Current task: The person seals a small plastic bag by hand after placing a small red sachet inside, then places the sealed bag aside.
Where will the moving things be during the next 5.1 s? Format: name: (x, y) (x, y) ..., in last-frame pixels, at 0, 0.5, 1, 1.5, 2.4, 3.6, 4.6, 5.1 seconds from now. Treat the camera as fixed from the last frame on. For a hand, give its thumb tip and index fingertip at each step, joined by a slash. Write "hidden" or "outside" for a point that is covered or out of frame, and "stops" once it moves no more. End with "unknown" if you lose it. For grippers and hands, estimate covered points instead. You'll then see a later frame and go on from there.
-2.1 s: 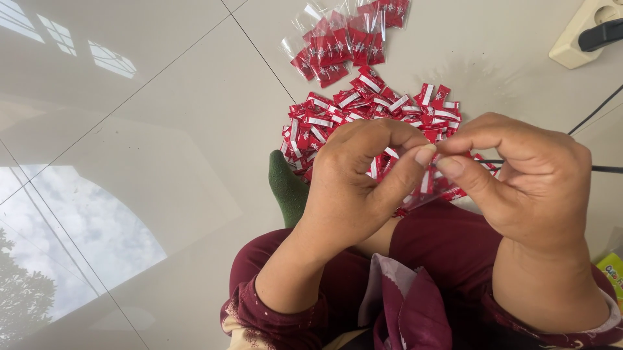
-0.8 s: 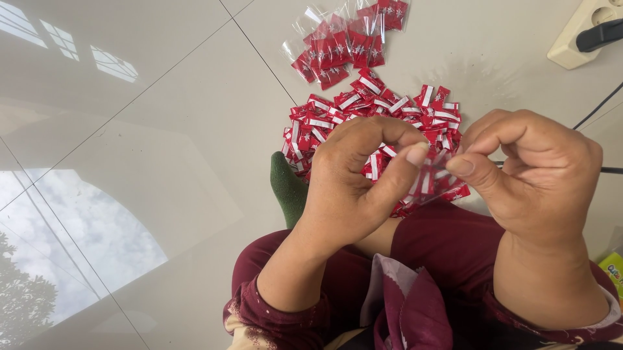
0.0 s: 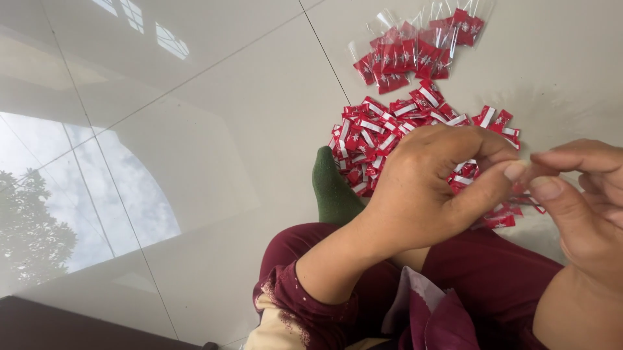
small clear plastic bag: (511, 194) (503, 199) (505, 200) (508, 200) (517, 201) (522, 198) (525, 201) (526, 203)
left hand: (520, 168)/(511, 171) (518, 168)/(510, 177) (522, 170)/(513, 173) (523, 168)/(511, 171) (534, 175)/(521, 181) (520, 171)/(513, 177) (525, 175)/(521, 184) (537, 180)/(532, 186)
right hand: (543, 179)/(547, 157) (519, 174)/(525, 171) (526, 183)/(533, 180) (522, 170)/(534, 175) (535, 185)/(553, 185) (551, 179)/(552, 172) (552, 180)/(553, 170) (545, 188)/(576, 185)

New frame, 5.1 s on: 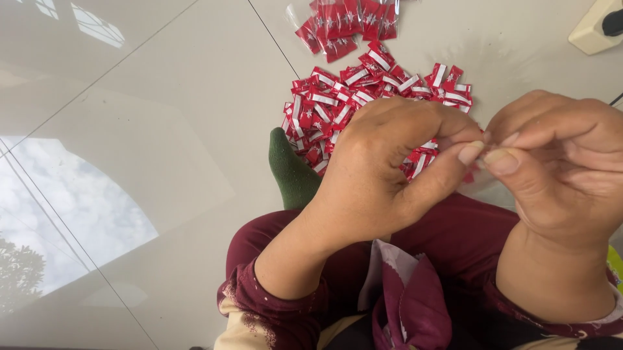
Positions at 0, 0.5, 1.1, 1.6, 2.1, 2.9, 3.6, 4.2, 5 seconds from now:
small clear plastic bag: (473, 170) (470, 176) (475, 176) (467, 174) (460, 181) (465, 172) (459, 176) stops
left hand: (478, 147)/(474, 153) (470, 146)/(467, 152) (485, 162)/(487, 164) (474, 156)/(474, 161) (468, 151)/(465, 157) (463, 148)/(459, 153) (468, 150)/(458, 157) (469, 152)/(459, 155) (467, 161)/(466, 154)
right hand: (492, 150)/(521, 143) (510, 148)/(505, 140) (493, 148)/(513, 145) (484, 152)/(492, 142) (488, 147)/(502, 138) (492, 147)/(509, 141) (474, 160)/(499, 147) (477, 151)/(501, 143) (477, 147)/(500, 146)

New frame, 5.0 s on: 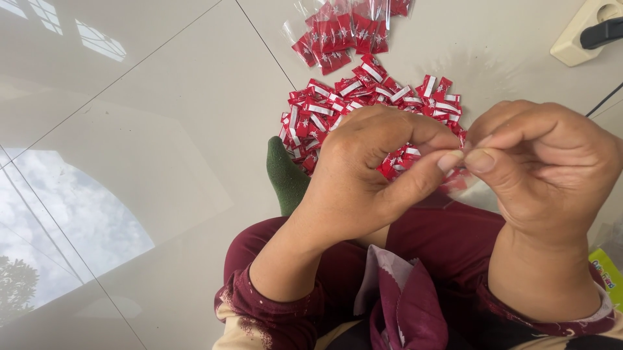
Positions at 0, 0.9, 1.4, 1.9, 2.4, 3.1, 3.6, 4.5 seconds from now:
left hand: (455, 159)/(455, 152) (455, 154)/(441, 162) (456, 156)/(442, 163) (452, 151)/(440, 159) (454, 154)/(450, 160) (441, 154)/(440, 167) (446, 161)/(451, 160) (439, 159)/(445, 173)
right hand: (467, 147)/(489, 146) (475, 152)/(500, 148) (474, 145)/(478, 135) (479, 152)/(505, 145) (471, 142)/(470, 135) (476, 176)/(490, 168) (471, 149)/(479, 139) (474, 159)/(487, 149)

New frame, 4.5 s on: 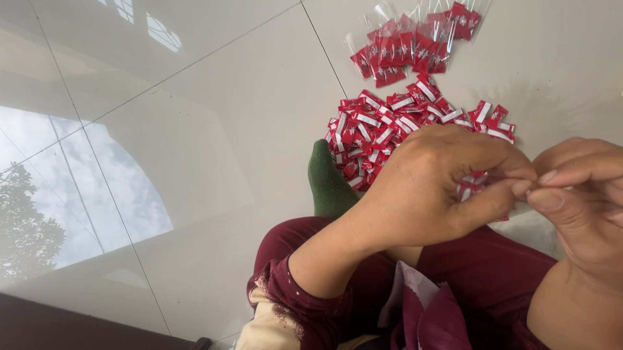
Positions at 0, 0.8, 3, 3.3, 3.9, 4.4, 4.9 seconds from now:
small clear plastic bag: (512, 202) (513, 201) (443, 187) (485, 198) (487, 208) (494, 208) (512, 214)
left hand: (515, 181)/(520, 196) (509, 180)/(512, 194) (430, 165)/(423, 167) (482, 178)/(486, 177) (485, 188)/(485, 192) (487, 188)/(487, 192) (492, 201)/(495, 201)
right hand: (535, 191)/(552, 183) (536, 181)/(536, 173) unknown

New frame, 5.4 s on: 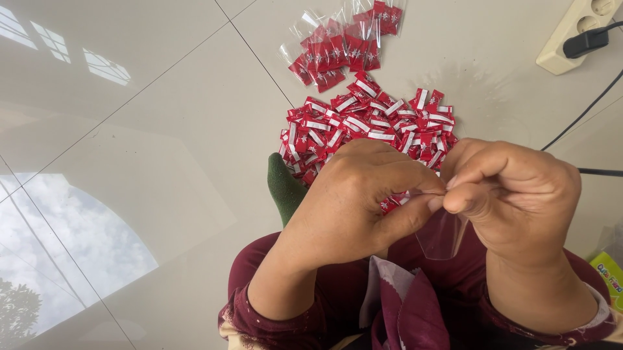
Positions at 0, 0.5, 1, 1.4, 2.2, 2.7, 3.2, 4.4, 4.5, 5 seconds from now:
small clear plastic bag: (441, 222) (430, 160) (432, 184) (447, 159) (424, 162) (413, 162) (425, 150) (416, 160) (420, 160) (392, 176)
left hand: (434, 197)/(438, 201) (383, 154)/(388, 154) (374, 151)/(378, 165) (383, 149)/(384, 143) (371, 149)/(373, 161) (356, 152)/(348, 175) (365, 151)/(370, 146) (359, 153)/(374, 130) (364, 162)/(379, 146) (340, 139)/(336, 141)
right hand: (448, 198)/(455, 189) (479, 176)/(473, 164) (530, 176)/(509, 171) (485, 145)/(481, 137) (493, 153)/(480, 148) (489, 157)/(470, 153) (490, 144)/(476, 142) (471, 151)/(459, 146) (477, 148)/(465, 142) (448, 185)/(441, 176)

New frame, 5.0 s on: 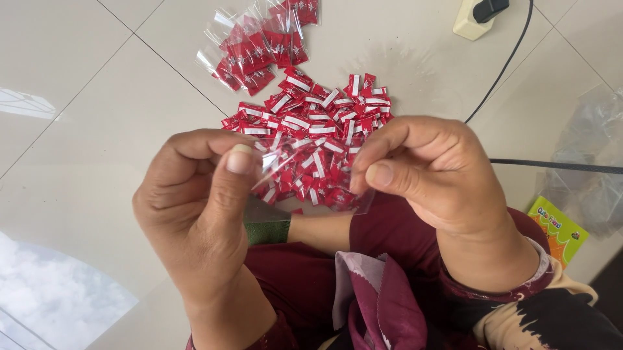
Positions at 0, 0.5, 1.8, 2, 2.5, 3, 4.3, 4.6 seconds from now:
small clear plastic bag: (311, 175) (310, 162) (327, 137) (324, 150) (317, 177) (312, 170) (324, 138) (333, 137)
left hand: (245, 148)/(243, 150) (239, 157)/(201, 120) (272, 156)/(254, 137) (304, 165)/(261, 106) (332, 188)/(315, 191) (327, 182)/(312, 193) (270, 138)/(265, 103) (267, 143)/(279, 132)
right hand: (370, 172)/(363, 163) (380, 154)/(372, 148) (391, 136)/(382, 123) (372, 146)/(361, 125) (352, 164)/(342, 134) (343, 176)/(343, 130) (395, 127)/(384, 119) (385, 107)/(381, 99)

